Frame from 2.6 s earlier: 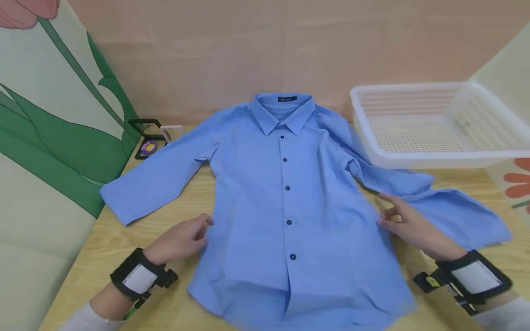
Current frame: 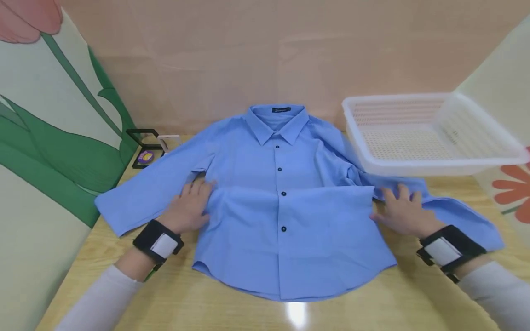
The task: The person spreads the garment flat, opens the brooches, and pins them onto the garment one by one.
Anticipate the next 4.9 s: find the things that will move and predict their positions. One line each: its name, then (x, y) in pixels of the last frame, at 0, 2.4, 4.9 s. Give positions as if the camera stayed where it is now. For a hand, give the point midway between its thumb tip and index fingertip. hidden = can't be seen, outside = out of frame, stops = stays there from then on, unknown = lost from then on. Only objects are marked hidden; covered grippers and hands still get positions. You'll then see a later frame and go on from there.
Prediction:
left hand: (230, 201) (133, 187) unknown
right hand: (389, 200) (423, 209) unknown

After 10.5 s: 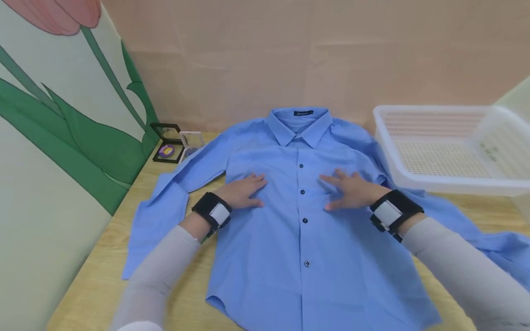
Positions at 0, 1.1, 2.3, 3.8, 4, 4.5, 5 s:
left hand: (279, 192) (255, 181) (206, 145) (205, 152) (205, 154) stops
right hand: (336, 193) (339, 201) stops

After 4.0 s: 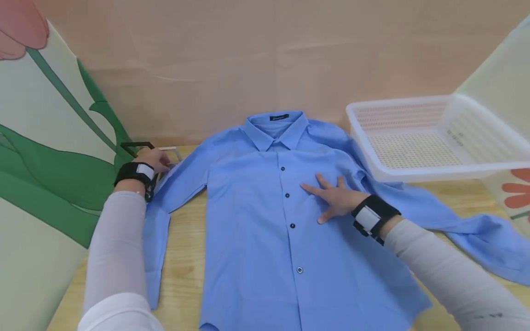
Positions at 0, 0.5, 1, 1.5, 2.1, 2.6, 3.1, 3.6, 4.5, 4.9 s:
dark purple and yellow-green brooch: hidden hidden hidden (165, 168) (160, 170) (153, 175) (153, 170) (165, 167) (218, 162) (235, 163)
left hand: (182, 167) (181, 168) (178, 170) (175, 170) (168, 168) (163, 172) (164, 169) (176, 167) (226, 161) (243, 164)

